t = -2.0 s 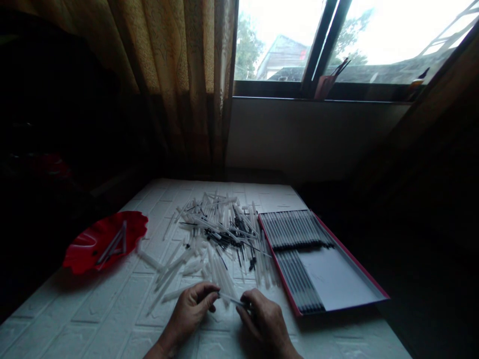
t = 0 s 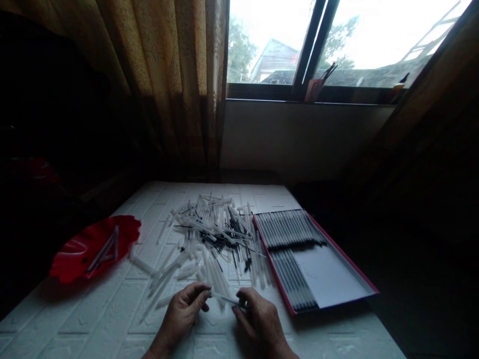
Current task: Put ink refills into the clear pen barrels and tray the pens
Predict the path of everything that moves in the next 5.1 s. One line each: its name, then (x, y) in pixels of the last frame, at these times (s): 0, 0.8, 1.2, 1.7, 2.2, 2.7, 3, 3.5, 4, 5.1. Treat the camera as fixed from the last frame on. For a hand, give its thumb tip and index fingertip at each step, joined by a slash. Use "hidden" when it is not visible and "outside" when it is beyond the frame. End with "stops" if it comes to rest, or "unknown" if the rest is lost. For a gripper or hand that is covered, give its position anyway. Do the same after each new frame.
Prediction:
clear pen barrel with black ink refill: (231, 300) (230, 299) (231, 295) (232, 297) (246, 293) (249, 308) (249, 301) (254, 305) (236, 306) (251, 297)
small black pen plug: hidden hidden hidden hidden hidden hidden hidden (217, 268) (225, 287) (246, 289)
left hand: (209, 291)/(210, 290) (206, 292)/(208, 290) (206, 293)/(209, 282) (207, 289)/(208, 292) (214, 296)/(214, 295) (178, 250)/(187, 249) (182, 249)/(187, 254) (213, 264)/(214, 264) (224, 283)/(225, 282) (232, 277)/(234, 268)
right hand: (238, 306)/(236, 300) (239, 302)/(235, 303) (242, 299)/(237, 305) (241, 300)/(237, 305) (251, 294)/(248, 289) (260, 283)/(253, 284) (256, 287)/(251, 273) (251, 293)/(242, 279) (233, 306)/(228, 306) (252, 290)/(243, 291)

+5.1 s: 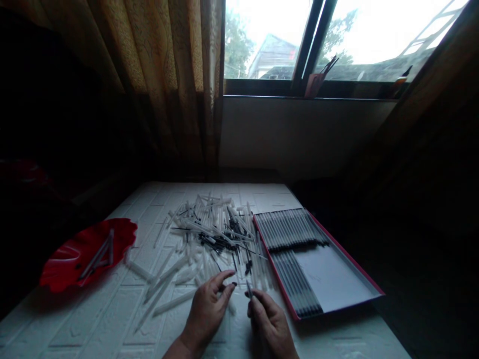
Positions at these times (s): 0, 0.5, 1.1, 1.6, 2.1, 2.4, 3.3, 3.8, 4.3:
clear pen barrel with black ink refill: (252, 304) (254, 310) (252, 306) (240, 308) (239, 310) (238, 311) (229, 345) (228, 347) (230, 329)
clear pen cap: hidden hidden hidden (229, 282) (231, 292) (230, 298) (223, 339) (223, 340) (223, 322)
left hand: (232, 283)/(234, 273) (200, 246)/(206, 242) (214, 240)/(217, 239) (230, 279)/(228, 272) (234, 290)/(232, 281) (233, 298)/(231, 296) (222, 340)/(224, 353) (219, 340)/(225, 353) (226, 315)/(223, 333)
right hand: (253, 298)/(243, 298) (253, 299)/(244, 298) (253, 300)/(243, 298) (243, 311)/(234, 317) (240, 311)/(232, 317) (239, 313)/(232, 324) (243, 353)/(241, 354) (237, 356)/(238, 353) (237, 341)/(232, 343)

